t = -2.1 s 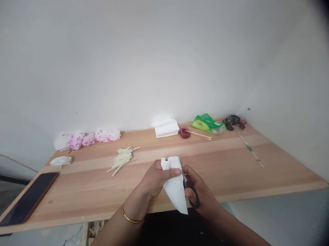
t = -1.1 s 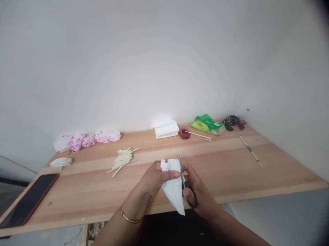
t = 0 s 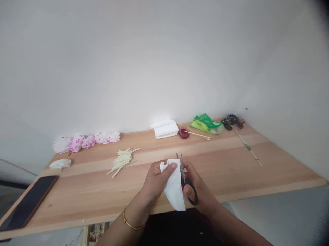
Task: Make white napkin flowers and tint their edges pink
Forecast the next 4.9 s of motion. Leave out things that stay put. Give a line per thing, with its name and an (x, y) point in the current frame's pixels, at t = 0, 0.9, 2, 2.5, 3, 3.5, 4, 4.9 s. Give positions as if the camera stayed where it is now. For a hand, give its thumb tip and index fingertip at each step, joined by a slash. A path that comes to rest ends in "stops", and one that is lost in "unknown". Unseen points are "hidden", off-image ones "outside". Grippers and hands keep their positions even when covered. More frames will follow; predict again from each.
black-handled scissors: (186, 182) (186, 180) (190, 176) (223, 159) stops
white paper napkin: (174, 183) (173, 183) (170, 180) (164, 175) (164, 171) (170, 169) (173, 167) (173, 162)
left hand: (177, 164)/(175, 173) (177, 164)/(177, 175) (173, 161)/(172, 168) (164, 158)/(164, 160) (169, 162)/(164, 165) (168, 163)/(165, 161) (162, 161)/(158, 153) (163, 159)/(164, 161)
right hand: (187, 188)/(181, 175) (188, 188)/(177, 172) (188, 182)/(186, 169) (223, 159)/(224, 157) (221, 160)/(225, 158) (180, 154)/(181, 157) (182, 154)/(183, 156) (181, 152)/(181, 154)

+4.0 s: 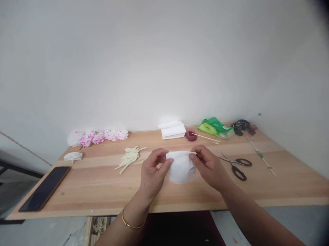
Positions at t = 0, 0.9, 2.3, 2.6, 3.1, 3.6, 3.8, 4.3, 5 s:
white paper napkin: (181, 167) (182, 162) (180, 167) (181, 169) (180, 167) (182, 168) (184, 170) (179, 173) (174, 170)
left hand: (171, 160)/(166, 152) (172, 158)/(173, 161) (174, 161)/(174, 164) (174, 161)/(173, 164) (174, 161)/(173, 164) (175, 161)/(173, 161) (176, 163)/(173, 151) (172, 156)/(172, 161) (172, 162)/(174, 167)
right hand: (191, 155)/(192, 157) (189, 153)/(189, 155) (185, 161)/(186, 162) (185, 162)/(188, 163) (185, 162)/(190, 163) (186, 162)/(190, 161) (186, 162)/(189, 161) (184, 161)/(183, 160) (176, 156)/(177, 158)

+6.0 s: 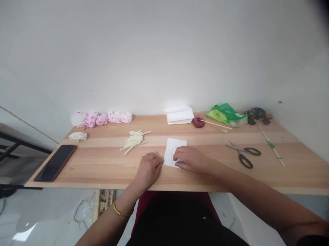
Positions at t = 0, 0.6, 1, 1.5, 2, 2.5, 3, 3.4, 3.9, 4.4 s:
left hand: (160, 163)/(164, 163) (161, 164)/(163, 165) (162, 165)/(165, 166) (162, 165)/(165, 164) (161, 166)/(166, 167) (166, 158)/(166, 169) (168, 163)/(166, 169) (168, 164)/(167, 170) (160, 159)/(161, 165) (180, 165)/(179, 147)
right hand: (176, 163)/(176, 163) (178, 163)/(180, 166) (180, 165)/(180, 166) (180, 163)/(181, 164) (182, 162)/(182, 162) (181, 161)/(181, 161) (183, 160)/(182, 160) (179, 162)/(179, 162) (178, 163)/(178, 164) (185, 162)/(180, 148)

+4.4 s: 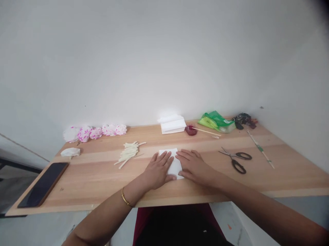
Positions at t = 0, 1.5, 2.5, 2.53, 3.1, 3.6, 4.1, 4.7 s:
white paper napkin: (172, 164) (166, 167) stops
white paper napkin: (172, 122) (163, 102) (137, 142) (138, 142) (152, 145) (177, 153) (175, 146) (176, 162)
left hand: (176, 176)/(174, 157) (156, 85)/(156, 88) (123, 132)/(123, 135) (124, 133)/(125, 135) (142, 131)/(142, 136) (173, 157)/(171, 156) (161, 145)/(168, 144) (167, 144)/(174, 144)
right hand: (181, 172)/(175, 158) (196, 176)/(189, 170) (174, 126)/(174, 126) (174, 122)/(173, 123) (161, 145)/(156, 138) (188, 131)/(190, 135) (192, 159)/(192, 156) (186, 150)/(190, 154)

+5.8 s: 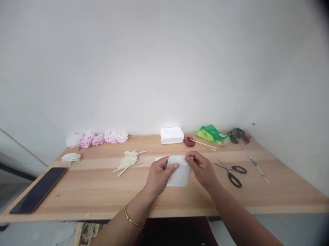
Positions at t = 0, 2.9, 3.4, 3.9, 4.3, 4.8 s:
black-handled scissors: (231, 173) (178, 179) (181, 177) (182, 175) (181, 174) (178, 175)
white paper napkin: (178, 171) (155, 157) (157, 157) (157, 156) stops
left hand: (178, 164)/(178, 164) (158, 154)/(160, 155) (160, 154)/(164, 156) unknown
right hand: (186, 158)/(186, 162) (190, 176)/(170, 180) (192, 174)/(174, 179) (193, 173)/(173, 178) (191, 171)/(174, 176) (184, 174)/(172, 177)

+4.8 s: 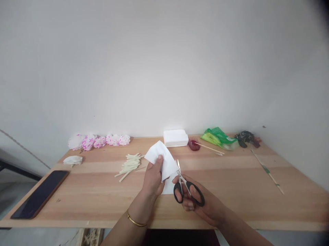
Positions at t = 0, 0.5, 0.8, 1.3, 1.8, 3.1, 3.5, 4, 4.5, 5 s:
black-handled scissors: (184, 184) (184, 186) (186, 188) (197, 191) (200, 193) (197, 193) (201, 194) (202, 192) (199, 195) (198, 193)
white paper napkin: (161, 159) (164, 160) (166, 160) (174, 164) (178, 163) (175, 161) (177, 164) (176, 163) (178, 165) (176, 167)
left hand: (164, 155)/(165, 157) (174, 166)/(173, 163) (178, 166)/(177, 164) (188, 171)/(183, 168) (194, 173)/(188, 171) (181, 160)/(181, 163) (195, 173)/(190, 174) (194, 173)/(188, 171) (196, 175)/(190, 176) (194, 177)/(190, 173)
right hand: (191, 185)/(176, 186) (192, 187)/(176, 188) (195, 193)/(178, 191) (206, 193)/(188, 193) (206, 201)/(188, 193) (201, 199)/(186, 191) (202, 197)/(187, 193) (209, 199)/(192, 196) (205, 201)/(187, 194) (205, 202)/(189, 196)

